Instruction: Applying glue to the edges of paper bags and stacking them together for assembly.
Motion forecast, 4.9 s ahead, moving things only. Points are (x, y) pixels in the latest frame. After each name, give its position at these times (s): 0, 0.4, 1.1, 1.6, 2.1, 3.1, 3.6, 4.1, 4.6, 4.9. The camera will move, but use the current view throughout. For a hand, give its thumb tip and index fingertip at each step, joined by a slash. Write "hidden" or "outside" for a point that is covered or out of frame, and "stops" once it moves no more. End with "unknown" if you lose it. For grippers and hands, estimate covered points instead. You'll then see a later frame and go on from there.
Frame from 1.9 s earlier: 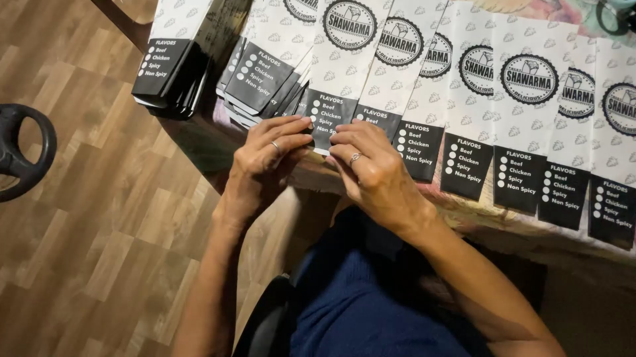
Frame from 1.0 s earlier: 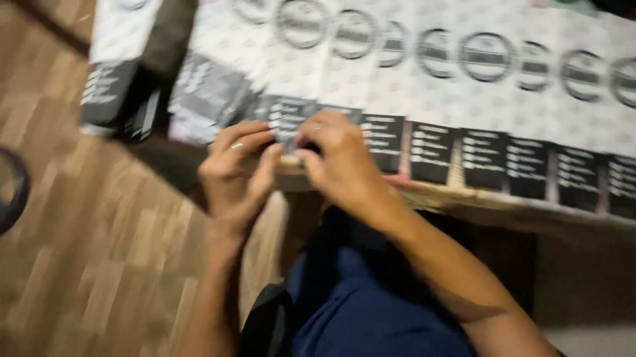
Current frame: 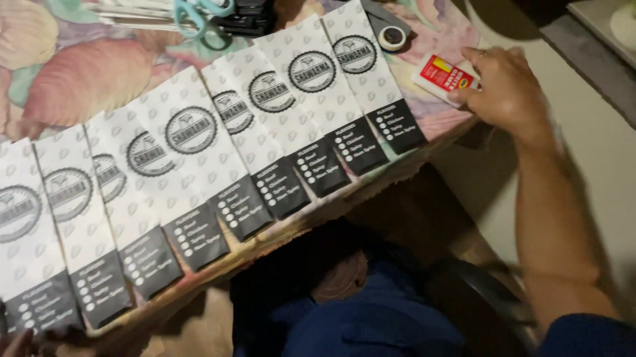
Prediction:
white glue bottle with red label: (449, 79) (465, 70) (443, 121) (437, 126) (437, 127) (468, 120) (396, 143) (420, 134) (413, 139) (419, 136)
right hand: (444, 99)/(458, 54) (442, 95)/(468, 65) (429, 139)/(450, 114) (427, 141)/(450, 116) (428, 139)/(449, 118) (461, 130)/(482, 119) (387, 158)/(406, 138) (414, 149)/(439, 129) (407, 150)/(430, 134) (417, 150)/(436, 134)

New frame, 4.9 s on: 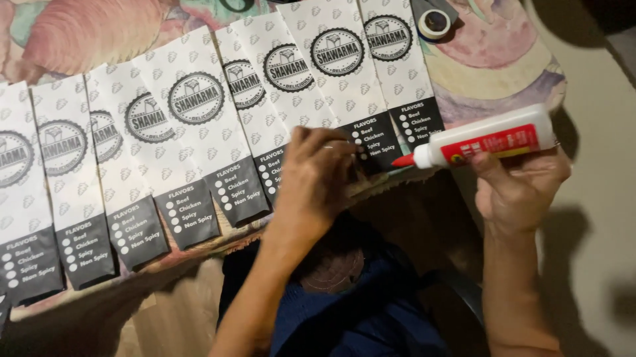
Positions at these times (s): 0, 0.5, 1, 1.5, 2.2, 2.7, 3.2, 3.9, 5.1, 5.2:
white glue bottle with red label: (485, 140) (400, 161) (433, 152) (430, 150) (347, 168) (379, 161) (378, 161) (293, 179) (341, 162) (326, 166)
left hand: (346, 163)/(358, 152) (338, 197)/(332, 173) (332, 188)/(328, 176) (337, 194)/(327, 171) (286, 214)/(277, 189) (280, 198)/(277, 190) (259, 198)/(274, 188) (241, 230)/(234, 211) (178, 239)/(189, 214) (174, 229)/(172, 224)
right hand: (473, 155)/(500, 141) (387, 175)/(411, 148) (420, 165)/(452, 146) (419, 161)/(446, 146) (337, 187)/(360, 155) (365, 173)/(391, 147) (363, 173)/(387, 150) (287, 197)/(303, 164) (331, 177)/(360, 153) (321, 181)/(354, 138)

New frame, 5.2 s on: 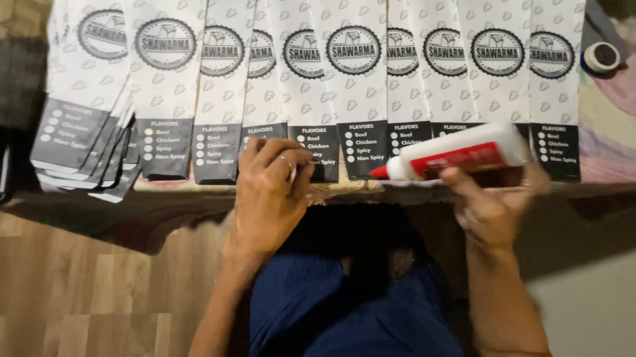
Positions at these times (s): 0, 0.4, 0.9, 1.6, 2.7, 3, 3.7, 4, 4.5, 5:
white glue bottle with red label: (457, 156) (371, 157) (403, 154) (417, 152) (348, 145) (303, 155) (305, 145) (238, 153) (271, 141) (229, 154)
left hand: (307, 163)/(311, 156) (307, 192)/(308, 167) (312, 177)/(307, 167) (281, 173)/(306, 162) (260, 177)/(258, 164) (243, 176)/(259, 161) (204, 174)/(201, 170) (199, 192)/(198, 169) (205, 179)/(204, 168) (182, 178)/(203, 164)
right hand: (446, 168)/(501, 138) (360, 173)/(384, 147) (395, 169)/(429, 138) (412, 166)/(464, 133) (340, 158)/(368, 134) (304, 169)/(325, 145) (305, 156)/(331, 131) (245, 166)/(261, 145) (273, 155)/(295, 130) (239, 167)/(257, 140)

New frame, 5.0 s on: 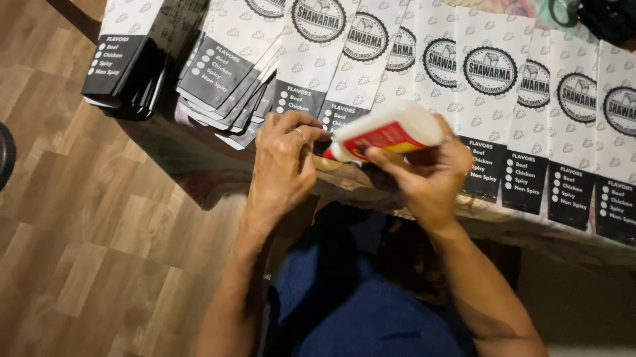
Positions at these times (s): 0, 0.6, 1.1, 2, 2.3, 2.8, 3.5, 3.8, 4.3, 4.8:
white glue bottle with red label: (386, 134) (376, 115) (367, 104) (364, 112) (327, 110) (474, 117) outside outside stops
left hand: (301, 144)/(325, 137) (280, 129)/(279, 122) (278, 126)/(279, 124) (278, 136)/(281, 126) (260, 135)/(281, 124) (263, 151)/(274, 135) outside outside outside outside/(622, 232)
right hand: (370, 148)/(396, 128) (360, 130)/(388, 108) (355, 119)/(379, 98) (352, 126)/(377, 99) (317, 127)/(337, 102) (460, 136)/(485, 116) outside outside outside outside

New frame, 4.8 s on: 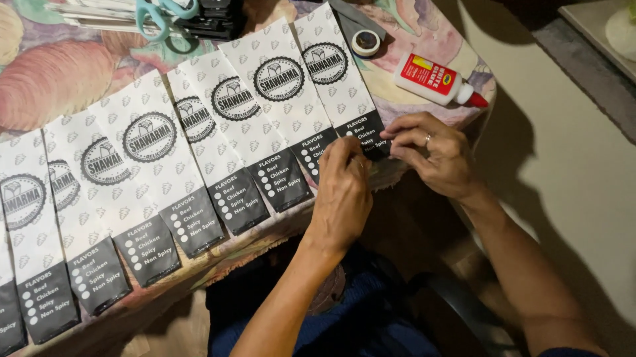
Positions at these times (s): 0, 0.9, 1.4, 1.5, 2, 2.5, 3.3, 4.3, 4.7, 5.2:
black and white shawarma paper bag: (294, 104) (294, 104) (294, 104) (294, 104) (294, 104) (303, 109) (305, 106) (305, 109) (301, 106) (312, 101)
left hand: (367, 163)/(365, 167) (373, 157)/(360, 153) (364, 162)/(357, 158) (363, 165)/(357, 159) (339, 194)/(341, 177) (335, 190)/(328, 187) (329, 185)/(323, 191) (332, 187)/(322, 176) (324, 199)/(330, 183) (284, 219)/(284, 199)
right hand: (386, 147)/(390, 149) (378, 136)/(388, 132) (373, 144)/(389, 130) (376, 142)/(390, 129) (388, 141)/(370, 133) (350, 182)/(344, 173) (346, 172)/(353, 171) (341, 162)/(341, 156) (346, 161)/(339, 156) (334, 173)/(322, 167)

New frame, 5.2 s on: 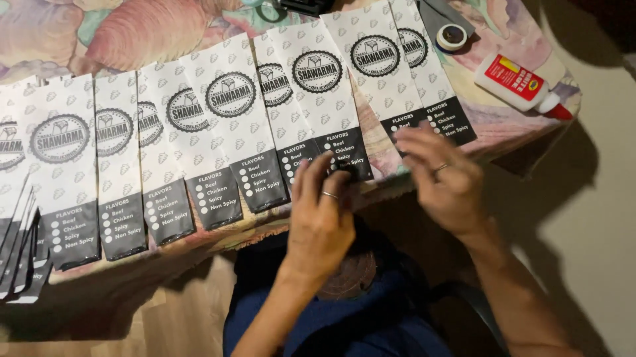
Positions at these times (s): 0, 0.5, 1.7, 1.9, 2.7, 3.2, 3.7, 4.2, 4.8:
black and white shawarma paper bag: (329, 99) (333, 104) (333, 104) (331, 102) (337, 100) (341, 93) stops
left hand: (343, 192)/(348, 173) (350, 183)/(346, 182) (356, 178)/(338, 167) (354, 183)/(335, 169) (325, 197)/(327, 182) (310, 199)/(301, 187) (309, 190)/(303, 196) (308, 193)/(291, 186) (310, 193)/(295, 184)
right hand: (402, 156)/(393, 147) (372, 179)/(369, 173) (366, 168)/(366, 154) (367, 168)/(366, 153) (366, 167)/(350, 157) (326, 193)/(320, 184) (327, 183)/(333, 185) (315, 184)/(320, 169) (329, 180)/(320, 167)

